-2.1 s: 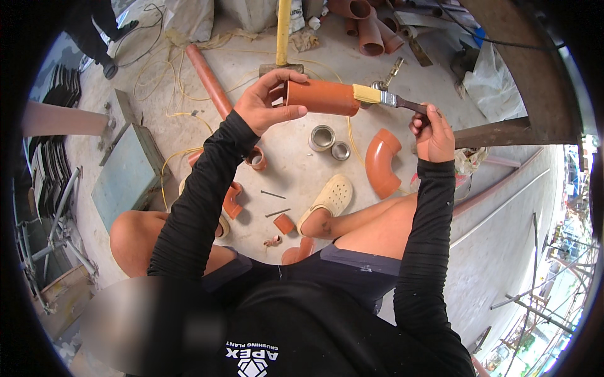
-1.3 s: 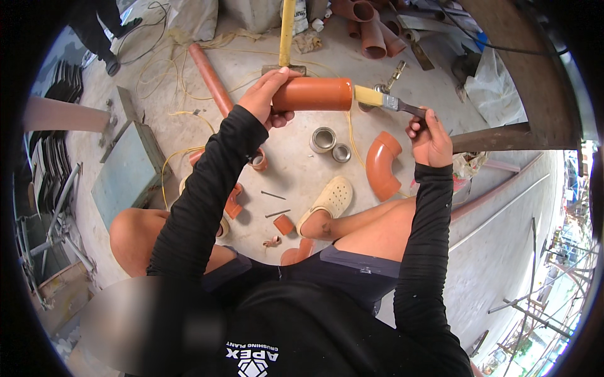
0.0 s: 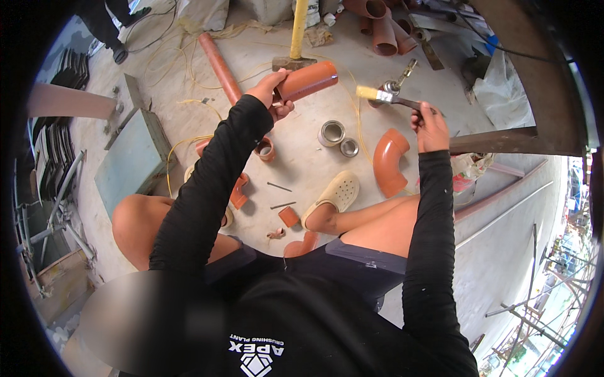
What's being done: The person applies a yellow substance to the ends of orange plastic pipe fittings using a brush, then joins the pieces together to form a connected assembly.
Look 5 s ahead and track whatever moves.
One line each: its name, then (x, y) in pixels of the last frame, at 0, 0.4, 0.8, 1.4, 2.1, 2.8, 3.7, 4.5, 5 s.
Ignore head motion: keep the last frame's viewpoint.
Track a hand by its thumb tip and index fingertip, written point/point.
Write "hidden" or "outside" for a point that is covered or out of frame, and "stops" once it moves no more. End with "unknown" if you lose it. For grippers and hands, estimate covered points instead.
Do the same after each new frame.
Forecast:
short orange pipe: (308, 81) (306, 84) (310, 86) (303, 84) (317, 99) (325, 102) (319, 86) (328, 95) (323, 96)
paintbrush with yellow bristles: (392, 98) (355, 122) (341, 136) (360, 128) (391, 96) stops
left hand: (283, 69)/(291, 78) (288, 72)/(290, 80) (297, 79)/(292, 86) (284, 71)/(281, 83) (298, 82)/(296, 94) (310, 89)/(307, 88) (299, 67)/(296, 82) (307, 73)/(305, 91) (302, 75)/(305, 97)
right hand: (423, 103)/(415, 102) (361, 114)/(363, 113) (345, 132)/(346, 128) (382, 120)/(380, 125) (430, 99)/(418, 99) (427, 99)/(415, 99) (433, 102)/(419, 98) (431, 100)/(418, 99) (427, 101)/(416, 101)

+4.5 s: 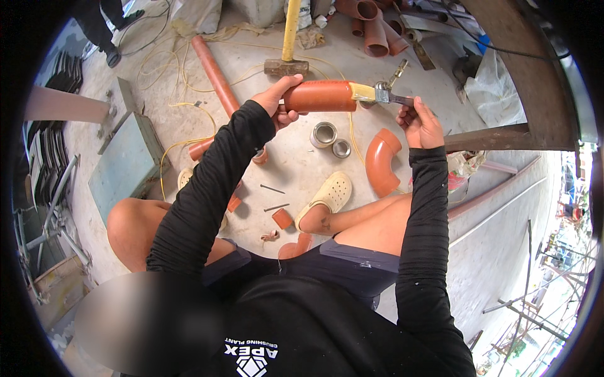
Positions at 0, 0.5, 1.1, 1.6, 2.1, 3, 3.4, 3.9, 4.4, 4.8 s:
short orange pipe: (320, 96) (315, 98) (327, 79) (332, 85) (324, 71) (301, 89) (308, 101) (311, 99) (297, 100) (275, 99)
paintbrush with yellow bristles: (386, 96) (386, 98) (407, 88) (399, 93) (352, 113) (335, 135) stops
orange elbow fitting: (234, 201) (234, 201) (234, 201) (234, 201) (234, 201) (234, 201) (234, 201) (234, 201) (218, 172) (157, 110)
left hand: (299, 75)/(297, 92) (294, 77)/(297, 99) (311, 95)/(304, 72) (314, 104)/(310, 69) (308, 92)/(297, 63) (272, 92)/(303, 111) (284, 115)/(306, 122) (220, 190)/(210, 196) (241, 196)/(224, 186) (201, 138)/(195, 110)
right hand: (422, 100)/(410, 99) (418, 100)/(407, 101) (441, 101)/(429, 99) (436, 101)/(423, 98) (374, 105)/(375, 109) (342, 120)/(350, 119) (302, 118)/(298, 123) (314, 106)/(310, 113) (300, 106)/(299, 111) (282, 121)/(292, 93)

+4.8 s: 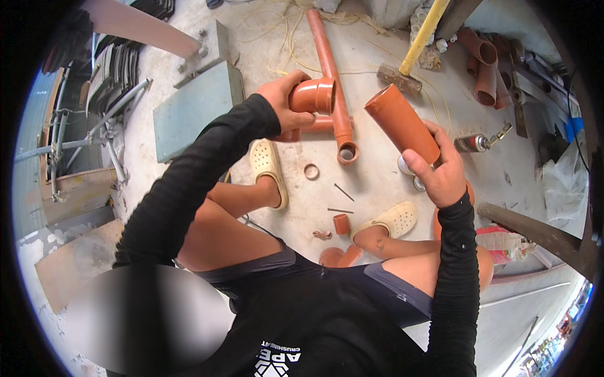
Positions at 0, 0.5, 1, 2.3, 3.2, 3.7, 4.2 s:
short orange pipe: (404, 125) (394, 148) (393, 169) (429, 169) (426, 210) (423, 224) (429, 218)
orange elbow fitting: (308, 98) (324, 126) (330, 145) (350, 179) (337, 211) (333, 221) (339, 219)
left hand: (306, 123)/(306, 90) (325, 148)/(333, 106) (322, 166)/(341, 124) (364, 193)/(371, 172) (349, 191)/(383, 207) (347, 205)/(380, 208) (363, 210)/(387, 198)
right hand: (406, 154)/(418, 124) (398, 181)/(408, 138) (399, 197)/(407, 150) (479, 202)/(472, 133) (447, 205)/(450, 184) (441, 225)/(449, 199) (453, 222)/(460, 181)

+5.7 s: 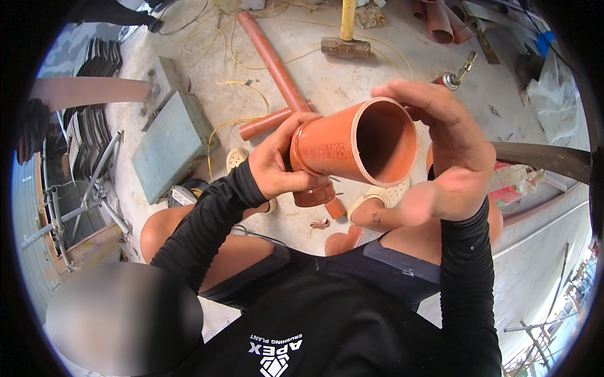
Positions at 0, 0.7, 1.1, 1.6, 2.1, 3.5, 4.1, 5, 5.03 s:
short orange pipe: (357, 143) (268, 28) (280, 29) (286, 18) (283, 9) (296, 4) (289, 11) (275, 12) (275, 12)
paintbrush with yellow bristles: hidden (397, 122) (406, 117) (420, 119) (413, 125) (411, 129) (416, 129) stops
orange elbow fitting: (307, 168) (267, 101) (280, 92) (276, 83) (268, 79) (276, 76) (277, 82) (276, 88) (275, 88)
left hand: (322, 178)/(323, 119) (274, 89)/(262, 77) (288, 81)/(273, 71) (289, 77)/(246, 61) (275, 68)/(238, 60) (288, 72)/(246, 58) (288, 73)/(249, 59) (270, 73)/(264, 71) (270, 73)/(263, 71)
right hand: (397, 214)/(405, 85) (394, 115)/(403, 117) (409, 109)/(414, 116) (427, 112)/(429, 118) (422, 128)/(419, 123) (425, 132)/(425, 137) (430, 129)/(431, 136) stops

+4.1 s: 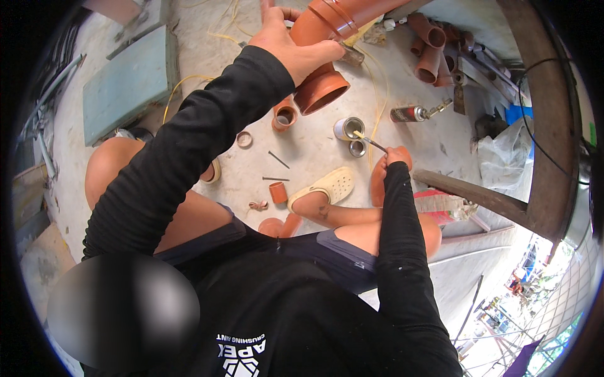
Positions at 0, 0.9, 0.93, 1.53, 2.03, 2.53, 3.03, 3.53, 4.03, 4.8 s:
short orange pipe: (368, 8) (352, 0) outside outside outside (404, 11) (403, 2) (423, 0) outside (414, 67)
paintbrush with yellow bristles: (371, 141) (372, 144) (372, 144) (377, 138) (463, 109) (458, 56) (439, 57) (459, 83) (476, 107) (517, 76)
orange elbow fitting: (315, 55) (308, 59) (307, 59) (309, 61) (308, 42) (334, 67) (334, 65) (337, 85) (321, 90) (326, 63)
left hand: (338, 54)/(294, 22) (327, 45)/(295, 38) (326, 45)/(294, 38) (328, 45)/(301, 39) (331, 47)/(294, 14) (360, 60)/(327, 41) (362, 55)/(335, 45) (364, 51)/(371, 57) (311, 30)/(380, 77) (342, 90)/(341, 26)
right hand: (386, 146)/(384, 151) (386, 145)/(383, 149) (386, 145)/(384, 149) (392, 137)/(391, 143) (501, 142)/(492, 128) (517, 121)/(507, 95) (504, 119)/(492, 93) (521, 156)/(509, 115) (527, 168)/(519, 126) (535, 145)/(530, 119)

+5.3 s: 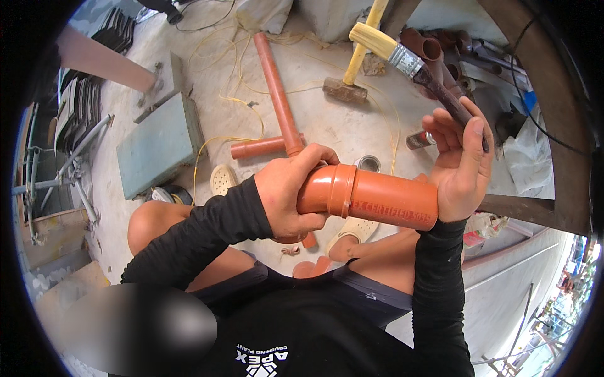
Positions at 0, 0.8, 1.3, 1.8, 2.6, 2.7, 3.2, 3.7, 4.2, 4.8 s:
paintbrush with yellow bristles: (420, 73) (417, 76) (413, 79) (408, 80) (406, 81) (406, 81) (407, 80) (404, 80) (404, 83) (400, 84)
left hand: (319, 217)/(334, 161) (325, 221)/(329, 163) (326, 223)/(329, 166) (326, 226)/(327, 168) (321, 222)/(325, 169) (321, 224)/(325, 169) (324, 229)/(326, 171) stops
right hand: (480, 126)/(461, 102) (480, 135)/(457, 106) (473, 132)/(453, 107) (466, 130)/(447, 107) unknown

